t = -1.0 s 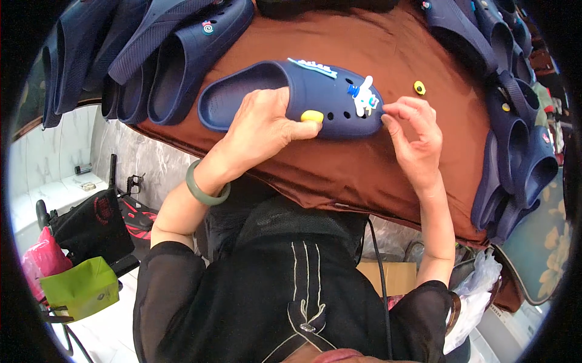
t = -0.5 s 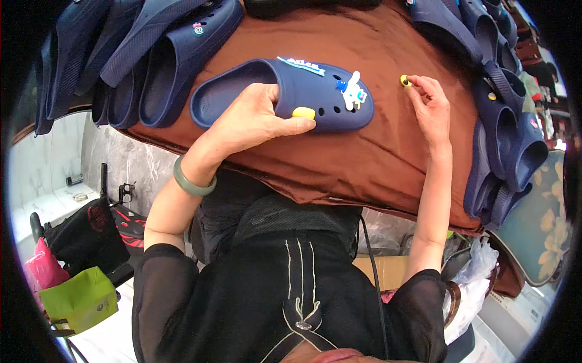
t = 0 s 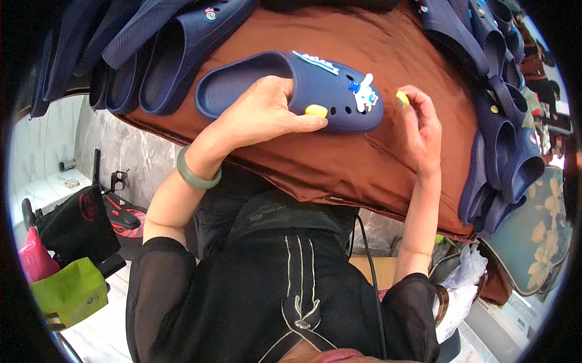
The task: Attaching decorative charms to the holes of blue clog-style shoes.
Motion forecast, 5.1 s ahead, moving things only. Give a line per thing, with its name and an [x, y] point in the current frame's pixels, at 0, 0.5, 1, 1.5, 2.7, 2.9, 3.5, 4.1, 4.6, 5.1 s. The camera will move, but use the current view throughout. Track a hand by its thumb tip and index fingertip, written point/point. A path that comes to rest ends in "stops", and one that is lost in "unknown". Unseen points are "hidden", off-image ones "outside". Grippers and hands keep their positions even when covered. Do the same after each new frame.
navy clog with white bunny charm: [293, 92] [289, 91] [292, 89] [291, 90] [280, 111] [279, 111] [277, 109] [287, 99] stops
round yellow ring charm: [402, 98] [351, 110] [347, 113] [347, 112] [346, 120] [344, 121] [342, 123] [340, 114] [342, 125] [344, 115]
left hand: [322, 123]/[321, 108] [315, 123]/[314, 107] [313, 119]/[314, 106] [311, 116]/[312, 101] [326, 130]/[305, 125] [326, 133]/[310, 121] [332, 124]/[345, 106] [318, 124]/[331, 106] [327, 141]/[336, 119] [328, 124]/[335, 123]
right hand: [406, 103]/[404, 92] [352, 118]/[355, 101] [352, 131]/[355, 108] [357, 126]/[356, 111] [359, 127]/[357, 114] [357, 127]/[354, 116] [344, 132]/[349, 113] [338, 119]/[350, 111] [334, 125]/[359, 91] [347, 122]/[355, 103]

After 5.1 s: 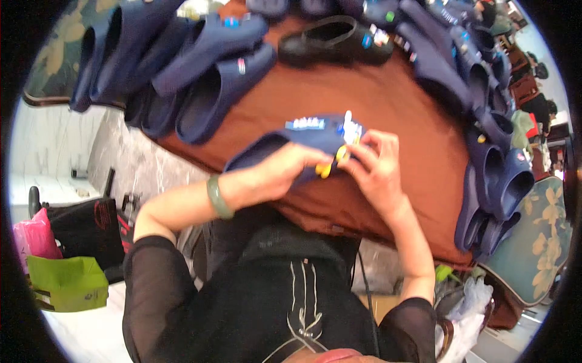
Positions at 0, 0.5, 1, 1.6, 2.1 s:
navy clog with white bunny charm: [298, 145] [293, 150] stops
right hand: [346, 161]/[352, 145] [350, 167]/[349, 145] [360, 157]/[350, 143] [356, 151]/[354, 142] [362, 140]/[359, 132]

